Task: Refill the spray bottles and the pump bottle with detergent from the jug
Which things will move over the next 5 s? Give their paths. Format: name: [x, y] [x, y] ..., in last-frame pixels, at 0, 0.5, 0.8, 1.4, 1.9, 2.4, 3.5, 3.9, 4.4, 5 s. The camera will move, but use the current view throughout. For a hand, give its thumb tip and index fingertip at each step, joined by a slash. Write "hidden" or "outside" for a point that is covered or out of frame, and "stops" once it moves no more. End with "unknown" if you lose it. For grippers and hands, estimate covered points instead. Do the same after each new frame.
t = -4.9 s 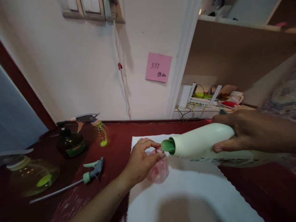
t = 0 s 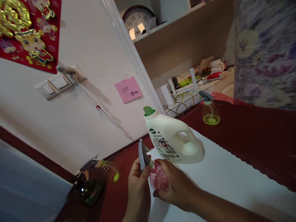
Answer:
pink spray bottle body: [159, 178] [159, 178] [160, 178] [161, 178] [163, 184] stops
grey and green spray head with tube: [144, 157] [145, 160] [146, 159] [148, 160] [148, 160] [151, 162] [147, 163] stops
left hand: [150, 164]/[146, 158] [151, 166]/[146, 161] [152, 166]/[146, 161] [153, 167]/[150, 162] [154, 167]/[151, 160] [156, 168]/[153, 160] [157, 166]/[150, 160] [154, 165]/[154, 161] stops
right hand: [158, 195]/[155, 162] [157, 196]/[154, 162] [157, 197]/[154, 164] [157, 196]/[154, 162] [159, 171]/[154, 148] [151, 161]/[144, 159] [151, 167]/[141, 165] [151, 167]/[146, 166] stops

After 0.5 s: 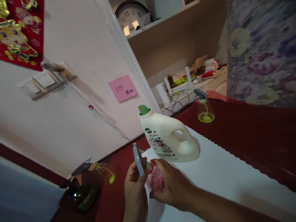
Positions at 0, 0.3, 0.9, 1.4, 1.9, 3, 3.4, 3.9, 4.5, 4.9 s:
pink spray bottle body: [156, 179] [156, 179] [157, 179] [159, 185] [160, 186] stops
grey and green spray head with tube: [140, 161] [141, 160] [143, 161] [143, 161] [146, 163] [142, 165] stops
left hand: [147, 168]/[142, 162] [147, 167]/[142, 162] [149, 168]/[146, 163] [150, 168]/[147, 161] [152, 169]/[149, 161] [153, 167]/[146, 161] [150, 167]/[150, 162] [152, 166]/[152, 161] [152, 166]/[151, 161] [155, 167]/[150, 161]
right hand: [154, 197]/[150, 163] [154, 198]/[150, 164] [153, 197]/[150, 163] [156, 172]/[149, 148] [147, 162]/[139, 160] [147, 169]/[136, 167] [147, 168]/[142, 167] stops

